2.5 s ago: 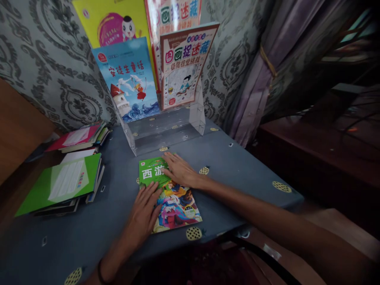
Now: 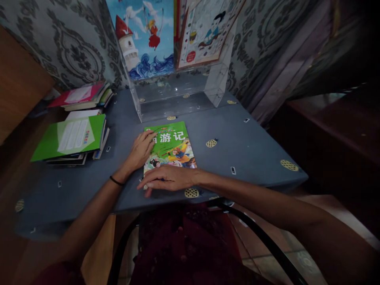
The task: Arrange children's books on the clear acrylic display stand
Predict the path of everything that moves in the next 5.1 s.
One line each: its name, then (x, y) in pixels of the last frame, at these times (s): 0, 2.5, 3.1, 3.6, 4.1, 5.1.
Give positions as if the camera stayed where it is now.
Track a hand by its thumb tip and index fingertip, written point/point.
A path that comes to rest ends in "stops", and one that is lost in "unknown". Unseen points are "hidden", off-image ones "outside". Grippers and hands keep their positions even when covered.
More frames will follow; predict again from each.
green Journey to the West book: (169, 152) (184, 149) (180, 159) stops
left hand: (154, 141)/(159, 134) (165, 169)/(184, 164) (163, 184)/(176, 176) (167, 185)/(179, 172) (169, 185)/(179, 173) (170, 189)/(184, 180)
right hand: (146, 186)/(136, 193) (176, 139)/(170, 130) (144, 172)/(133, 165) (145, 154)/(140, 143) (159, 146)/(163, 130) (198, 219)/(184, 194)

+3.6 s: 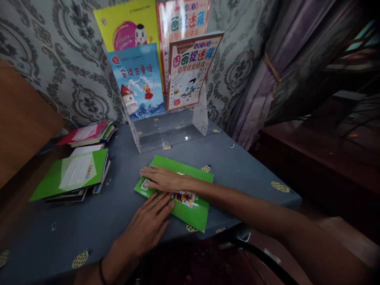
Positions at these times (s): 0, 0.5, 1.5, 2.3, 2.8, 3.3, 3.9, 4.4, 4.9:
green Journey to the West book: (176, 190) (176, 190) (176, 190) (176, 190) (176, 190) (176, 190) (177, 171) (166, 155) (149, 150)
left hand: (166, 218)/(177, 202) (168, 218)/(177, 203) (170, 222)/(183, 211) (168, 220)/(183, 211) (167, 220)/(182, 211) (174, 215)/(176, 193) (164, 173)/(165, 177) (139, 148)/(141, 161) (129, 143)/(133, 147)
right hand: (144, 186)/(138, 174) (156, 175)/(160, 160) (201, 258)/(183, 227) (213, 189)/(204, 176) (192, 238)/(180, 219) (204, 192)/(192, 183) (212, 173)/(196, 168) (187, 157)/(181, 148) (169, 150)/(164, 151)

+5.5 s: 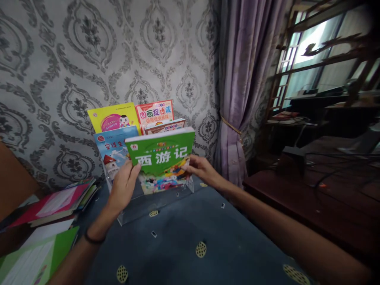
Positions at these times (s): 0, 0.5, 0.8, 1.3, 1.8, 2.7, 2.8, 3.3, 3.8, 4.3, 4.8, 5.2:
green Journey to the West book: (163, 165) (168, 163) (170, 204) (169, 148) (162, 123) (163, 138) (163, 140) (164, 145) stops
left hand: (140, 164)/(141, 170) (146, 161)/(144, 173) (152, 202)/(154, 207) (149, 151)/(147, 155) (145, 128)/(144, 130) (150, 138)/(148, 142) (150, 139)/(147, 143) (149, 143)/(146, 144) (148, 142)/(145, 143) (147, 143)/(146, 143) (148, 146)/(146, 142) (148, 148)/(147, 143)
right hand: (181, 168)/(179, 166) (186, 168)/(183, 163) (190, 199)/(185, 196) (188, 148)/(186, 138) (177, 127)/(176, 116) (177, 137)/(175, 128) (176, 138)/(174, 130) (179, 139)/(178, 134) (177, 137)/(175, 133) (178, 139)/(176, 136) (177, 138)/(175, 134) (174, 133)/(173, 130)

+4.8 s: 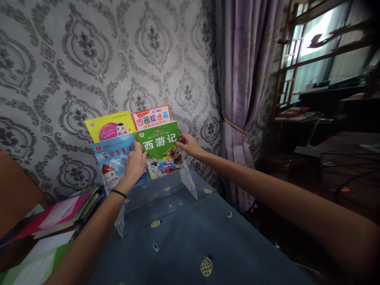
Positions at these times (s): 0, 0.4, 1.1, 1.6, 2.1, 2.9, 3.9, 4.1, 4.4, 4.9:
pink picture puzzle book: (56, 215) (56, 215) (56, 215) (56, 215) (56, 215) (56, 215) (52, 215) (48, 225) (35, 269) outside
left hand: (145, 153)/(144, 149) (145, 155)/(145, 150) (145, 155)/(144, 150) (145, 156)/(144, 153) (143, 159)/(143, 155) (124, 235)/(127, 231) (57, 225)/(63, 222) (44, 244)/(54, 235) outside outside
right hand: (176, 143)/(174, 139) (172, 139)/(171, 136) (173, 139)/(174, 135) (165, 160)/(161, 154) (165, 163)/(160, 156) (153, 250)/(147, 246) (131, 272)/(131, 277) (131, 271)/(131, 275) (118, 259)/(116, 257) (149, 275)/(144, 257)

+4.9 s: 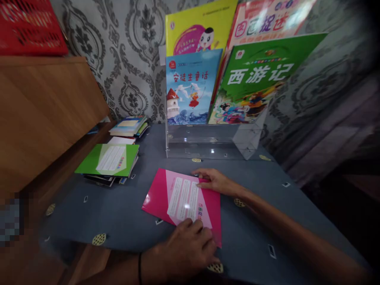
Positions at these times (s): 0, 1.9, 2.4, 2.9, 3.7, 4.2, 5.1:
pink picture puzzle book: (185, 202) (226, 224) (226, 224) (226, 224) (196, 209) (209, 191) (194, 205)
right hand: (196, 186)/(190, 176) (206, 195)/(200, 182) unknown

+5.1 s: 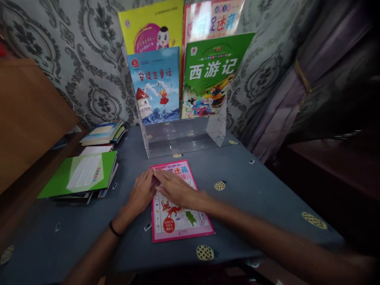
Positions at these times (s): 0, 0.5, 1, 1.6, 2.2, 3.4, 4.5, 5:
left hand: (155, 182)/(157, 173) (156, 182)/(156, 174) (155, 182)/(156, 174) (153, 190)/(155, 176) (148, 248)/(159, 231) (160, 197)/(161, 192) (162, 183)/(162, 179) (162, 180)/(158, 179)
right hand: (158, 185)/(154, 174) (173, 175)/(174, 161) (187, 196)/(183, 180) (197, 223)/(189, 199) (171, 232)/(166, 208) (175, 176)/(174, 165) (195, 216)/(193, 189) (196, 193)/(188, 183)

